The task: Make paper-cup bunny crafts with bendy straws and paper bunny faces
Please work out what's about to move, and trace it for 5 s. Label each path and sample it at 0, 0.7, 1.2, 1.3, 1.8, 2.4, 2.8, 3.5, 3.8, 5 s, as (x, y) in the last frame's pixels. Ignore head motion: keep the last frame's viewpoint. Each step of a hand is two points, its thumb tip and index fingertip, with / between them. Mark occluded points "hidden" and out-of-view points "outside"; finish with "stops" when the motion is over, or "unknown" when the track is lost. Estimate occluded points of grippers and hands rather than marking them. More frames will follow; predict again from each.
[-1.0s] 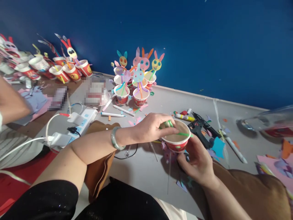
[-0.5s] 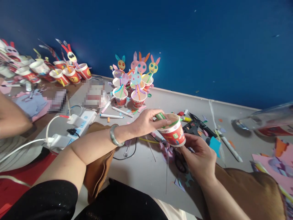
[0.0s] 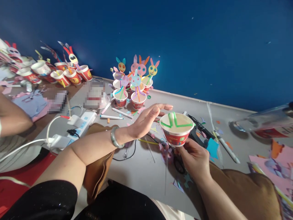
red paper cup with green bendy straws: (177, 130) (181, 128) (186, 133) (187, 133) (180, 132) (178, 131) (180, 133) (179, 131) (174, 128) (180, 135)
left hand: (160, 104)/(172, 109) (173, 116)/(165, 115) (203, 161)/(196, 136) (203, 167)/(196, 138) (197, 159)/(195, 136) (196, 154)/(193, 134) (198, 155)/(194, 137) (196, 151)/(191, 136) (191, 140)/(184, 129) (189, 157)/(190, 138)
right hand: (175, 141)/(174, 145) (179, 139)/(177, 143) (178, 143)/(177, 147) (181, 143)/(177, 145) (179, 142)/(177, 144) (177, 140)/(175, 143) (178, 141)/(177, 146) (176, 141)/(176, 144) (178, 141)/(176, 142) (199, 141)/(196, 137)

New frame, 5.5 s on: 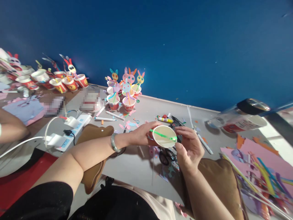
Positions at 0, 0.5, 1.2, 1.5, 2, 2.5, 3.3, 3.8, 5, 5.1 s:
red paper cup with green bendy straws: (163, 136) (162, 136) (164, 141) (161, 131) (157, 121) (151, 114) (152, 119) hidden (159, 129) (159, 129)
left hand: (164, 148)/(167, 128) (162, 146)/(165, 130) (163, 151)/(167, 134) (163, 143)/(162, 124) (161, 133)/(158, 120) (157, 124)/(154, 115) (159, 124)/(159, 121) unknown
right hand: (176, 141)/(178, 132) (167, 142)/(174, 132) (168, 140)/(168, 139) (178, 137)/(181, 130) (162, 141)/(163, 143) (163, 131)/(165, 135) (165, 131)/(166, 132) (168, 131)/(169, 132) (175, 139)/(177, 139) (175, 139)/(177, 139)

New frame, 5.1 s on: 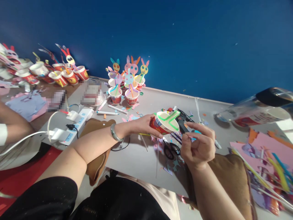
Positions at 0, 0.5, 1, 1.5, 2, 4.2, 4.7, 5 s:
red paper cup with green bendy straws: (165, 123) (165, 125) (165, 135) (174, 133) (169, 150) (175, 146) (172, 147) (169, 145)
left hand: (167, 140)/(170, 128) (166, 140)/(168, 130) (162, 150)/(164, 136) (168, 124)/(167, 129) (166, 133)/(173, 121) (172, 128)/(169, 134) (171, 129)/(166, 133) (172, 127)/(170, 126)
right hand: (183, 134)/(185, 134) (183, 133)/(184, 133) (180, 132)/(181, 130) (188, 122)/(191, 123) (176, 126)/(179, 128) (171, 132)/(170, 131) (172, 131)/(171, 130) (177, 124)/(180, 128)

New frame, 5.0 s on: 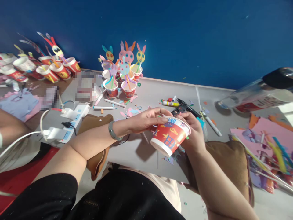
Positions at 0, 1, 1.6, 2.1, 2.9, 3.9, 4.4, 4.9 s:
red paper cup with green bendy straws: (170, 136) (169, 138) (166, 136) (165, 136) (172, 124) (169, 133) (167, 136) (167, 135)
left hand: (173, 118)/(170, 117) (161, 153)/(170, 137) (158, 145)/(168, 133) (154, 143)/(168, 132) (162, 121)/(173, 112) (159, 151)/(183, 118) (157, 155)/(181, 124) (162, 150)/(179, 118)
right hand: (178, 115)/(181, 118) (182, 136)/(184, 137) (178, 144)/(178, 142) (177, 147)/(172, 145) (182, 112)/(185, 115) (170, 122)/(174, 119) (163, 128)/(168, 123) (161, 124)/(161, 119)

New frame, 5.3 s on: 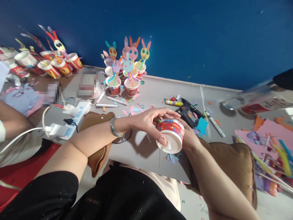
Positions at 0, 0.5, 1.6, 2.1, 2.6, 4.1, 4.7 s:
red paper cup with green bendy straws: (170, 135) (170, 135) (168, 113) (166, 113) (168, 115) stops
left hand: (165, 146)/(182, 118) (161, 146)/(181, 119) (167, 116)/(169, 100) (170, 117)/(166, 102) (173, 125)/(169, 105) (175, 129)/(171, 103) (175, 130)/(171, 104)

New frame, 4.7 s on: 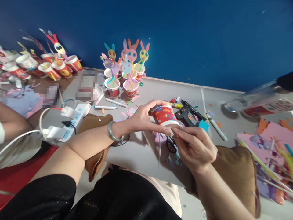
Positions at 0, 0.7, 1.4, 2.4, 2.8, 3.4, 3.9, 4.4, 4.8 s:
red paper cup with green bendy straws: (166, 118) (166, 117) (167, 118) (167, 118) (167, 118) (166, 116) (157, 98) (154, 94) (156, 96)
thin translucent stick: (146, 139) (146, 139) (146, 139) (146, 139) (146, 139) (146, 139) (146, 139) (141, 133) (144, 133)
left hand: (173, 134)/(169, 106) (172, 131)/(168, 105) (174, 135)/(171, 105) (173, 137)/(171, 105) (173, 137)/(171, 105) (171, 128)/(167, 104) (157, 93)/(158, 90) (152, 86)/(156, 85) (155, 91)/(155, 90)
right hand: (175, 130)/(171, 129) (175, 131)/(175, 129) (176, 133)/(175, 132) (175, 132)/(175, 132) (175, 132)/(174, 131) (180, 130)/(181, 126) (157, 131)/(160, 129) (153, 132)/(154, 135) (154, 140)/(150, 136)

